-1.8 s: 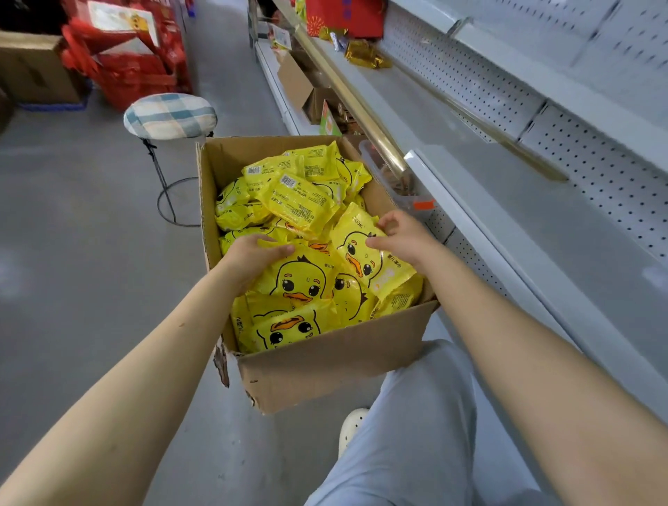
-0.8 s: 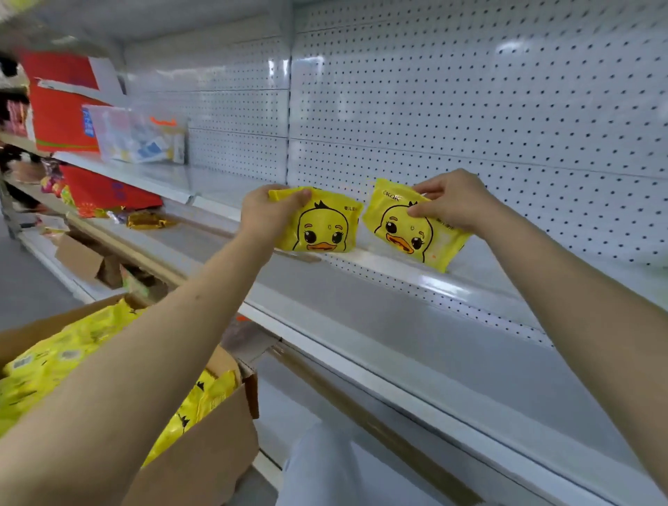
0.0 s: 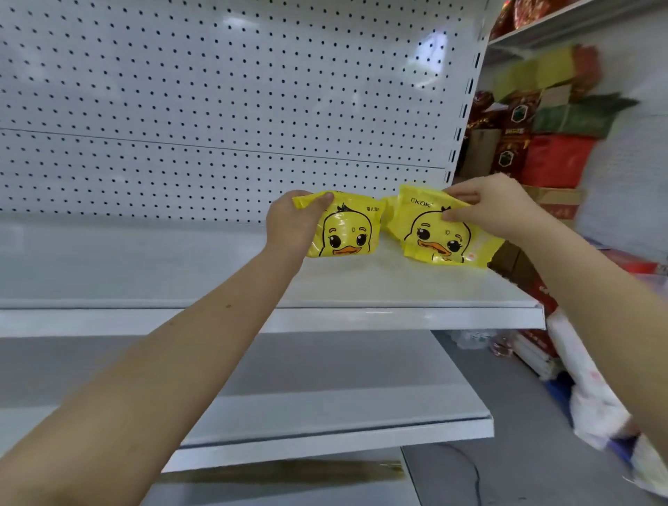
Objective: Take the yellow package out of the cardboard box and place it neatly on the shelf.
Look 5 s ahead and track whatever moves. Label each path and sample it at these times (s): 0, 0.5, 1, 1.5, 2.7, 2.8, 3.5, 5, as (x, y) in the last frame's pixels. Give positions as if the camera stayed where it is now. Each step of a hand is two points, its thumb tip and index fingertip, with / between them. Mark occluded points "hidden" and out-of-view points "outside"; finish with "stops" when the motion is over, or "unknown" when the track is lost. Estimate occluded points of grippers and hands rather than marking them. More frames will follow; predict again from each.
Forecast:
yellow duck-print package: (342, 226) (390, 231) (380, 233) (377, 234) (424, 245) (436, 245) (477, 256) (473, 258)
yellow duck-print package: (444, 230) (451, 244) (446, 240) (444, 240) (480, 255) (480, 255) hidden hidden
left hand: (330, 190)/(320, 197) (371, 203)/(363, 211) (361, 202)/(348, 207) (356, 205)/(347, 214) (410, 209)/(403, 211) (425, 212)/(415, 209) (460, 239)/(463, 214) (232, 240)/(217, 193)
right hand: (441, 219)/(437, 196) (452, 235)/(447, 218) (445, 250)/(455, 214) (440, 253)/(447, 223) (431, 233)/(430, 218) (446, 233)/(443, 217) (484, 248)/(477, 222) (273, 243)/(269, 205)

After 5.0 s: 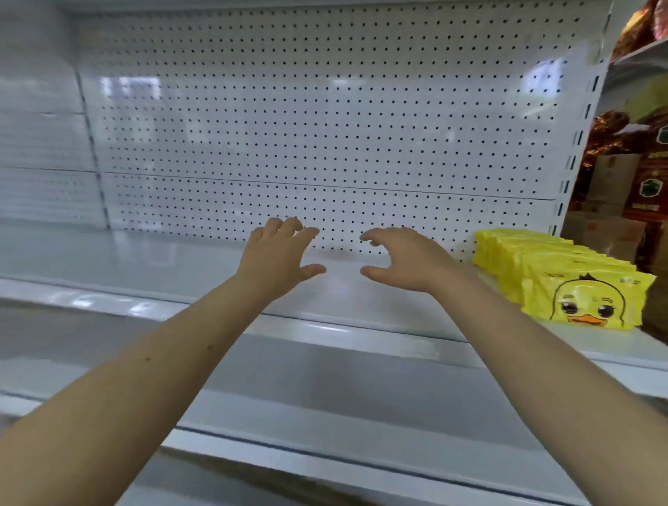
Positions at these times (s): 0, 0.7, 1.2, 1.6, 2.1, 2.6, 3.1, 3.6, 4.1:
left hand: (326, 262)/(317, 222) outside outside outside outside outside outside outside outside
right hand: (360, 267)/(359, 233) outside outside outside outside outside outside outside outside

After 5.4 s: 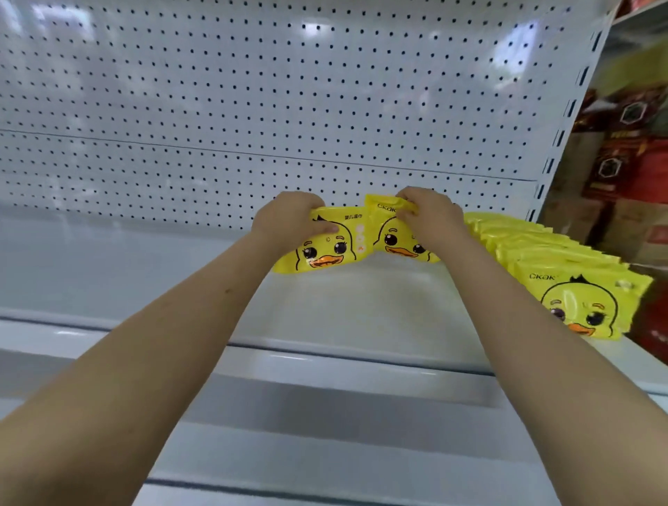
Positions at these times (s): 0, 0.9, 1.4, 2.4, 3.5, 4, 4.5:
yellow duck-print package: (324, 242) (339, 231) (338, 229) (347, 232) (402, 232) stops
left hand: (338, 226)/(322, 223) (349, 218)/(335, 204) (348, 218)/(334, 203) (356, 224)/(349, 210) (390, 215)/(385, 196) (391, 244)/(397, 238) (377, 235)/(391, 220)
right hand: (402, 209)/(394, 201) (406, 232)/(401, 203) (406, 235)/(397, 211) (379, 228)/(378, 212) (449, 230)/(442, 211) (421, 244)/(424, 223) (418, 247)/(424, 220)

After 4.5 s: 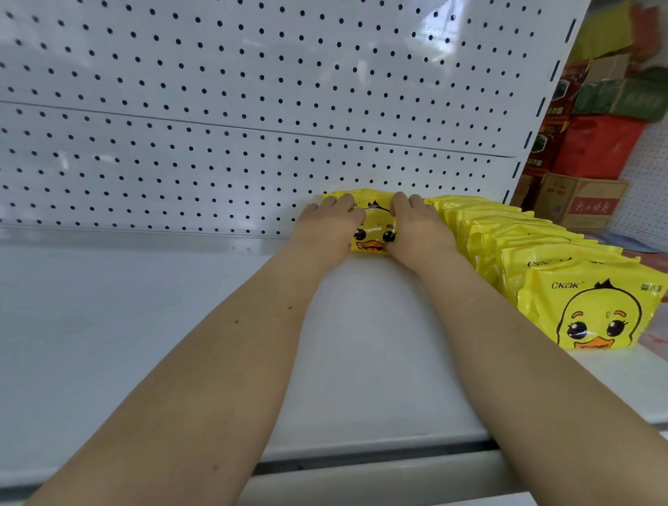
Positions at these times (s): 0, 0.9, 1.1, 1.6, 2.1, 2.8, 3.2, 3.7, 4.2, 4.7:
left hand: (341, 230)/(357, 209) (162, 205)/(162, 168) outside unknown
right hand: (391, 242)/(396, 208) (267, 218)/(262, 175) (104, 204)/(100, 145) unknown

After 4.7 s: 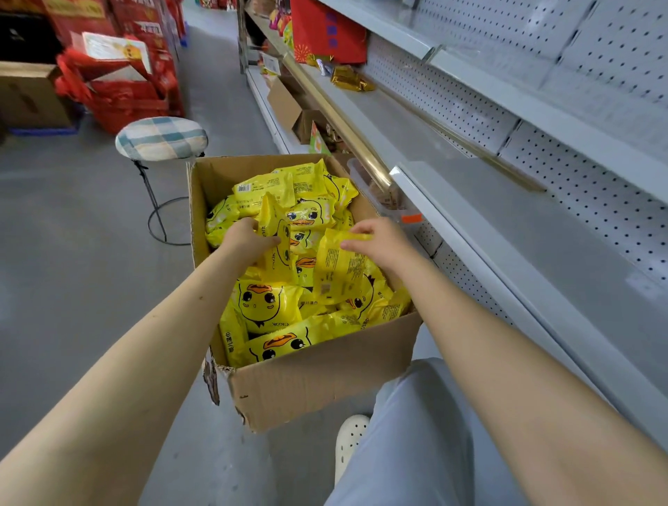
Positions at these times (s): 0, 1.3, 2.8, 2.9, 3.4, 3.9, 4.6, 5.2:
yellow duck-print package: (271, 235) (269, 240) (316, 240) (330, 230) (628, 170) outside outside outside
yellow duck-print package: (340, 267) (324, 313) (397, 292) (429, 282) outside hidden hidden hidden
left hand: (279, 237)/(254, 223) (276, 240)/(260, 233) (309, 226)/(302, 203) (329, 214)/(318, 192) (622, 137)/(624, 112) outside outside outside
right hand: (337, 243)/(345, 231) (310, 298)/(331, 300) (390, 291)/(389, 255) (431, 281)/(425, 251) outside unknown

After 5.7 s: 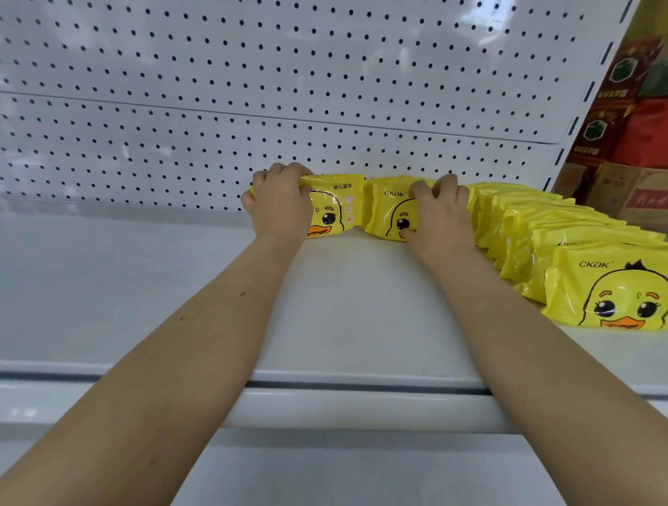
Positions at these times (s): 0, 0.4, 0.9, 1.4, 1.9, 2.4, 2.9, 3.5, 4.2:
yellow duck-print package: (318, 207) (328, 205) (397, 215) (418, 223) (422, 220) (422, 219) (439, 217) hidden hidden
yellow duck-print package: (405, 210) (411, 210) (447, 227) hidden hidden hidden hidden hidden hidden
left hand: (297, 183)/(306, 172) (310, 179)/(319, 167) (385, 181)/(394, 176) (396, 229)/(401, 181) (399, 224)/(403, 170) (399, 233)/(407, 187) (298, 204)/(283, 145) outside unknown
right hand: (406, 228)/(417, 190) (402, 219)/(410, 185) (425, 192)/(420, 179) (447, 202)/(448, 188) (444, 199)/(459, 175) (431, 232)/(435, 187) (350, 212)/(351, 158) outside outside

